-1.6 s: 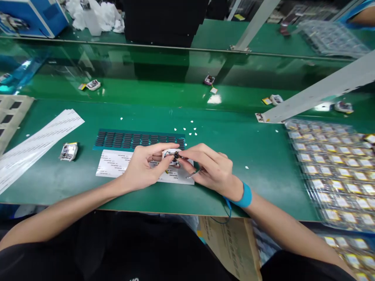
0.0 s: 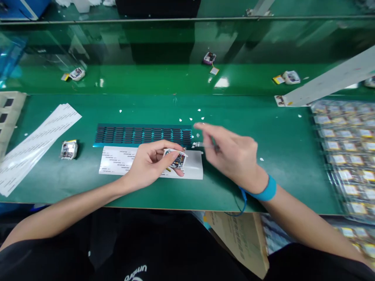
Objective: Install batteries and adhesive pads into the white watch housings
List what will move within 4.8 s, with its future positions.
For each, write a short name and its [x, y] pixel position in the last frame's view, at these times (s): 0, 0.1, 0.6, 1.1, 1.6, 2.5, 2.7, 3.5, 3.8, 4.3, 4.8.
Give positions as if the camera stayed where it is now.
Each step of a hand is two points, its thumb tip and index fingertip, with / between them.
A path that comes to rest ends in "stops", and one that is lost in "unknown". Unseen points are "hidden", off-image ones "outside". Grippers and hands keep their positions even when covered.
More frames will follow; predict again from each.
white watch housing with battery: [175, 158] [175, 156] [175, 158] [176, 162] [179, 160] [174, 157] [176, 156] [182, 158] [183, 159] [183, 161] [180, 148]
metal tweezers: [206, 146] [214, 137] [192, 170] [191, 171] [202, 141] [211, 129] [224, 127] [216, 134] [216, 133] [212, 134] [228, 116]
left hand: [184, 154]/[184, 152] [184, 152]/[181, 147] [182, 154]/[176, 150] [179, 157]/[174, 159] [184, 157]/[179, 153] [182, 153]/[179, 150] [183, 156]/[184, 150] [188, 166]/[190, 149] [188, 167]/[190, 151] [188, 168]/[192, 153] [177, 150]/[187, 142]
right hand: [207, 135]/[195, 127] [208, 131]/[198, 115] [196, 154]/[183, 151] [187, 159]/[177, 156] [188, 143]/[186, 154] [204, 125]/[193, 145] [214, 124]/[203, 136] [200, 132]/[195, 150] [202, 133]/[196, 147] [198, 134]/[193, 149] [210, 115]/[203, 126]

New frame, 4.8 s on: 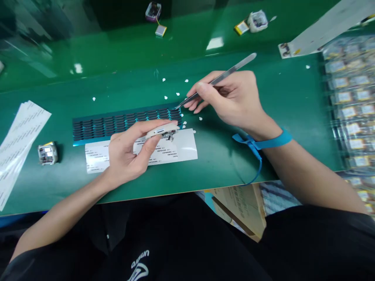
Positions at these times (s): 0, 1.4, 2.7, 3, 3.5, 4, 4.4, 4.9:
white watch housing with battery: [163, 132] hidden hidden hidden [75, 52] [37, 38] stops
purple watch housing with battery: [154, 12] [154, 12] [154, 12] [154, 12] [154, 12] outside [146, 25] [170, 133]
metal tweezers: [216, 80] [210, 104] [189, 152] [192, 151] [186, 131] [204, 119] [223, 107] [207, 143]
left hand: [161, 135]/[171, 123] [97, 83]/[107, 81] [153, 117]/[146, 101] [152, 116]/[147, 103] [105, 66]/[94, 60] [124, 9]/outside [153, 59]/[141, 66] [179, 133]/[175, 125]
right hand: [194, 84]/[189, 100] [189, 103]/[177, 97] [172, 148]/[163, 141] [174, 145]/[160, 142] [180, 130]/[169, 126] [182, 123]/[170, 120] [213, 107]/[185, 104] [182, 132]/[175, 129]

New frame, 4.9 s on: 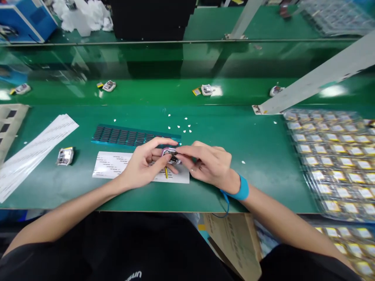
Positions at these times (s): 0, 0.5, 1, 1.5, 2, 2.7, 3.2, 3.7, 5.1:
purple watch housing with battery: [171, 154] [164, 152] [161, 149] [164, 155] [163, 154] [166, 155] [166, 155] [166, 160] [161, 151]
metal tweezers: [196, 165] [191, 165] [188, 157] [181, 154] [188, 143] [177, 169] [192, 150] [202, 133] [207, 132]
left hand: [176, 154]/[175, 148] [170, 147]/[166, 148] [167, 146]/[165, 144] [171, 154]/[174, 156] [170, 151]/[172, 150] [172, 159]/[166, 151] [168, 158]/[164, 158] [173, 162]/[171, 161] [167, 153]/[170, 147]
right hand: [179, 154]/[175, 151] [174, 152]/[173, 151] [183, 148]/[174, 151] [175, 152]/[170, 149] [188, 140]/[180, 136] [185, 154]/[171, 151] [173, 152]/[169, 154] [191, 130]/[181, 150] [206, 122]/[201, 135]

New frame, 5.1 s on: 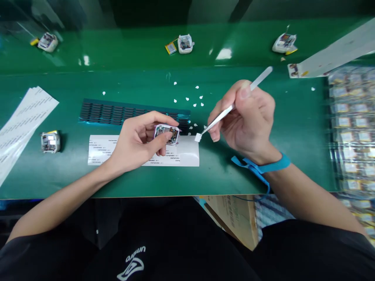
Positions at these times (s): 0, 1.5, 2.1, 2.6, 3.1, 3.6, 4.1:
purple watch housing with battery: [167, 134] [180, 134] [183, 137] [154, 110] [151, 110] [156, 116] [159, 119]
metal tweezers: [236, 101] [229, 100] [218, 116] [229, 106] [205, 160] [198, 161] [204, 159]
left hand: [174, 135]/[177, 127] [177, 132]/[183, 131] [176, 137]/[181, 137] [147, 109]/[152, 113] [160, 114]/[145, 121] [162, 121]/[146, 128] [165, 124]/[151, 131]
right hand: [239, 85]/[225, 108] [214, 102]/[205, 120] [195, 120]/[191, 123] [213, 107]/[204, 91] [186, 157]/[176, 150] [179, 160]/[173, 147] [184, 153]/[174, 146]

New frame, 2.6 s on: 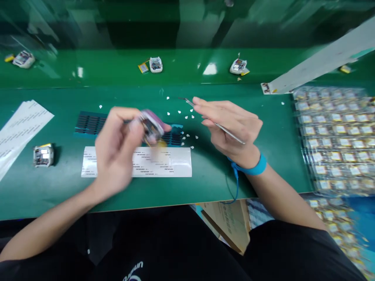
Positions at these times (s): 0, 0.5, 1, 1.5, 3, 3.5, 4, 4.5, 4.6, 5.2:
purple watch housing with battery: [151, 127] [147, 126] [152, 132] [155, 134] [91, 66] stops
white watch housing with battery: [156, 65] [156, 65] [156, 65] [156, 65] hidden [174, 144] [171, 150] [168, 148] [168, 148] [171, 152]
metal tweezers: [216, 123] [199, 170] [192, 171] [198, 169] [190, 156] [198, 159] [190, 162] [188, 165] [187, 166] [190, 181]
left hand: [145, 126]/[150, 130] [156, 128]/[143, 135] [158, 134]/[144, 141] [161, 137]/[148, 143] unknown
right hand: [202, 123]/[194, 111] [181, 168]/[172, 161] [175, 170]/[169, 158] [180, 164]/[170, 157] [178, 149]/[170, 142] [187, 143]/[185, 141] [180, 147]/[176, 147] [176, 148]/[178, 143] [177, 148]/[176, 143] [186, 158]/[177, 149]

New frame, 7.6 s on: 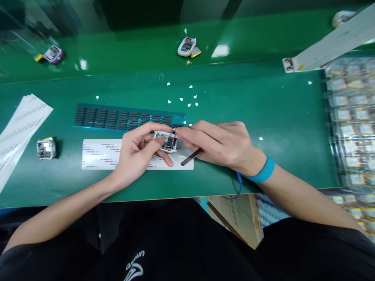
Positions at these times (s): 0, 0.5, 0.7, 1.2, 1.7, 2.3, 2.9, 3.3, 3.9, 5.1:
white watch housing with battery: [166, 141] [167, 143] [166, 141] [165, 140] [163, 138] [167, 144] [170, 139] [167, 137] [168, 138] [180, 151]
metal tweezers: [192, 157] [189, 155] [190, 154] [192, 136] [189, 154] [198, 149] [231, 127] [198, 133] [195, 122] [205, 111]
left hand: [171, 137]/[173, 132] [170, 138]/[176, 134] [169, 137]/[174, 132] [167, 136]/[168, 132] [173, 135]/[163, 130] [176, 141]/[161, 144] [180, 137]/[171, 137] [178, 135]/[170, 135] [174, 135]/[173, 133] [183, 159]/[190, 139]
right hand: [185, 132]/[179, 131] [191, 130]/[181, 133] [193, 130]/[182, 133] [197, 118]/[177, 106] [186, 134]/[175, 132] [179, 139]/[169, 136] [219, 99]/[199, 137] [181, 121]/[183, 146] [179, 133]/[182, 141] [185, 116]/[189, 133]

